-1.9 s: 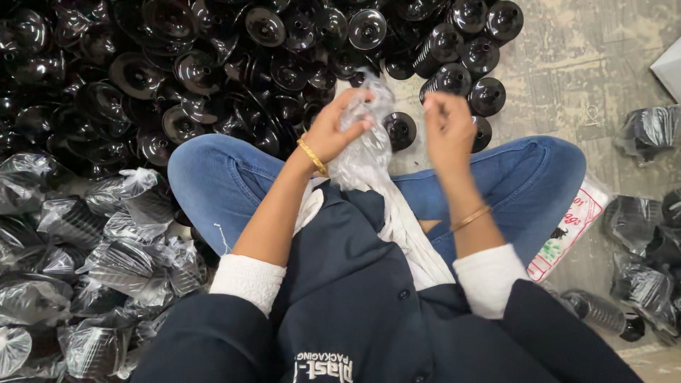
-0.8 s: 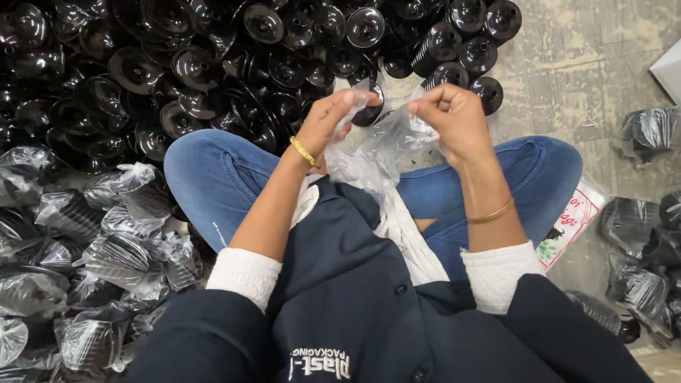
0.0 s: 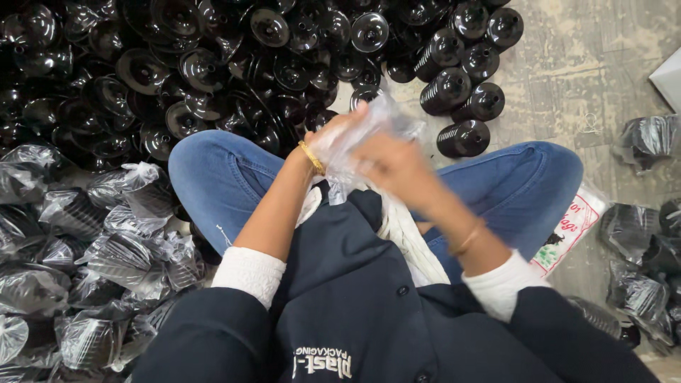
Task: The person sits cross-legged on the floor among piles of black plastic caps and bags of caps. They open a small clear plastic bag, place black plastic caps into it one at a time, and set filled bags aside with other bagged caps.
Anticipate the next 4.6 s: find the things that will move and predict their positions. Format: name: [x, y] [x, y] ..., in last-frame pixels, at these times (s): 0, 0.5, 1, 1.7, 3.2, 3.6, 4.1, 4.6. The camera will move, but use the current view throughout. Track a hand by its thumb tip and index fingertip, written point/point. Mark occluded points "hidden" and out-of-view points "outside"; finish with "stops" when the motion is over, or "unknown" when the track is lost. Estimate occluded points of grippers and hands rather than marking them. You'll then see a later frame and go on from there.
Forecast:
clear plastic bag: [370, 138] [359, 165] [342, 173] [348, 180] [375, 192] [382, 183] [363, 129] [352, 117]
clear plastic bag: hidden hidden hidden [318, 160] [296, 150] stops
left hand: [359, 108]/[381, 127] [378, 143]/[376, 131] [356, 116]/[358, 96] [327, 144]/[319, 138] [369, 156]/[380, 132] [371, 152]/[382, 140] [362, 130]/[372, 129] [350, 122]/[364, 116]
right hand: [360, 164]/[358, 154] [337, 211]/[329, 203] [364, 174]/[370, 143] [358, 196]/[350, 179] [398, 146]/[393, 118] [398, 146]/[396, 142] [409, 141]/[405, 146] [403, 146]/[401, 152]

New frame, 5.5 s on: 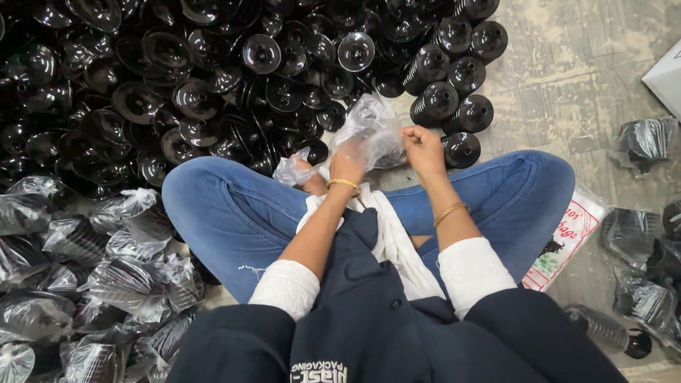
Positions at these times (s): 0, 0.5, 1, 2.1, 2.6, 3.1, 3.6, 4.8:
clear plastic bag: [371, 130] [374, 142] [373, 185] [369, 171] [376, 180] [376, 177] [375, 179] [373, 168]
stack of black plastic caps: [387, 149] [387, 149] [384, 184] [367, 175] [375, 187] [375, 182] hidden [373, 174]
left hand: [367, 137]/[364, 133] [351, 156]/[350, 147] [388, 131]/[388, 127] [365, 151]/[365, 149] [375, 165]/[385, 151] [383, 177]/[400, 153] [384, 171]/[392, 142] [371, 158]/[374, 154]
right hand: [397, 129]/[394, 128] [398, 146]/[399, 143] [423, 149]/[393, 142] [393, 190]/[394, 185] [404, 151]/[392, 152] [397, 165]/[392, 160] [394, 171]/[381, 168] [398, 164]/[394, 159]

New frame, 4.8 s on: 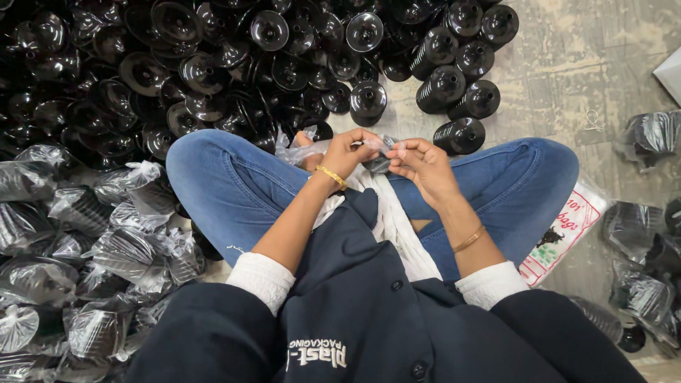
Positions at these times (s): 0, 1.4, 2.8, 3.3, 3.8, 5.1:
left hand: [375, 145]/[379, 142] [375, 153]/[379, 134] [380, 153]/[384, 135] [376, 149]/[375, 127] [368, 146]/[377, 141] [367, 151]/[369, 143]
right hand: [402, 152]/[398, 147] [385, 153]/[378, 150] [394, 151]/[390, 146] [389, 149]/[390, 142] [386, 149]/[387, 144] [384, 152]/[387, 146]

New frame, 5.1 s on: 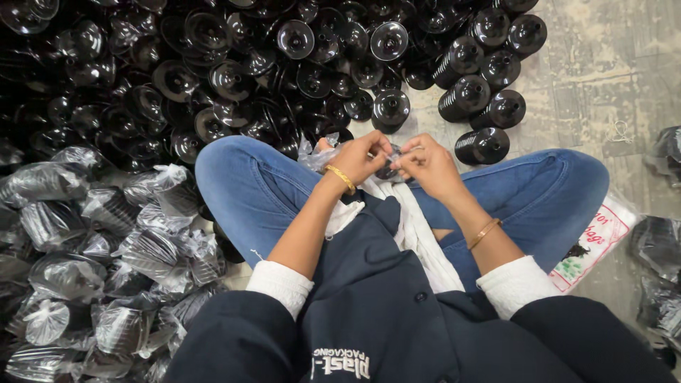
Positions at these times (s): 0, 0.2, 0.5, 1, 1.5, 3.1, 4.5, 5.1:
clear plastic bag: [316, 154] [316, 154] [316, 154] [316, 154] [316, 154] [332, 133] [402, 165] [396, 151]
left hand: [385, 157]/[387, 149] [392, 158]/[393, 150] [398, 159]/[398, 149] [398, 164]/[400, 156] [397, 156]/[403, 147] [338, 115]/[332, 110] [386, 150]/[378, 159] [372, 140]/[371, 134]
right hand: [402, 159]/[405, 153] [402, 158]/[404, 155] [402, 163]/[400, 158] [417, 157]/[411, 151] [410, 159]/[410, 155] [594, 156]/[628, 112] [441, 141]/[436, 138] [418, 129]/[415, 121]

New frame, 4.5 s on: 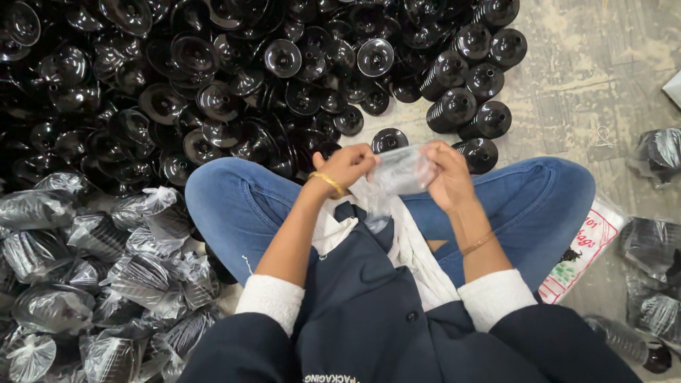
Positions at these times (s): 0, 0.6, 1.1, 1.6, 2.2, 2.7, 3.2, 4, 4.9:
clear plastic bag: [394, 176] [387, 162] [375, 169] [376, 171] [377, 172] [381, 177] [381, 172] [381, 168] [376, 177]
stack of black plastic caps: [389, 146] [389, 146] [366, 184] [372, 182] [378, 184] [380, 190] [383, 187] [382, 183] [379, 189]
left hand: [377, 161]/[369, 170] [363, 151]/[361, 145] [400, 129]/[397, 122] [376, 137]/[375, 131] [370, 152]/[376, 148] [384, 158]/[389, 154] [383, 159]/[388, 148] [378, 159]/[382, 147] [388, 159]/[383, 149]
right hand: [431, 150]/[426, 147] [407, 139]/[404, 131] [383, 169]/[379, 169] [396, 175]/[394, 172] [396, 184]/[404, 183] [407, 153]/[400, 165] [398, 165]/[393, 153] [391, 159]/[389, 156] [382, 172]/[374, 170]

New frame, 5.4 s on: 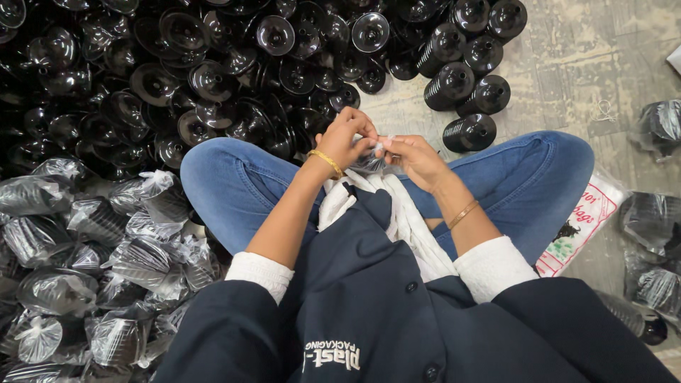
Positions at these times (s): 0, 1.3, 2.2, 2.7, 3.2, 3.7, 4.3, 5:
right hand: [387, 142]/[378, 149] [387, 144]/[384, 137] [392, 141]/[394, 132] [393, 142]/[398, 137] [391, 147]/[396, 142] [394, 142]/[394, 135] [393, 146]/[399, 140] [389, 150]/[387, 154]

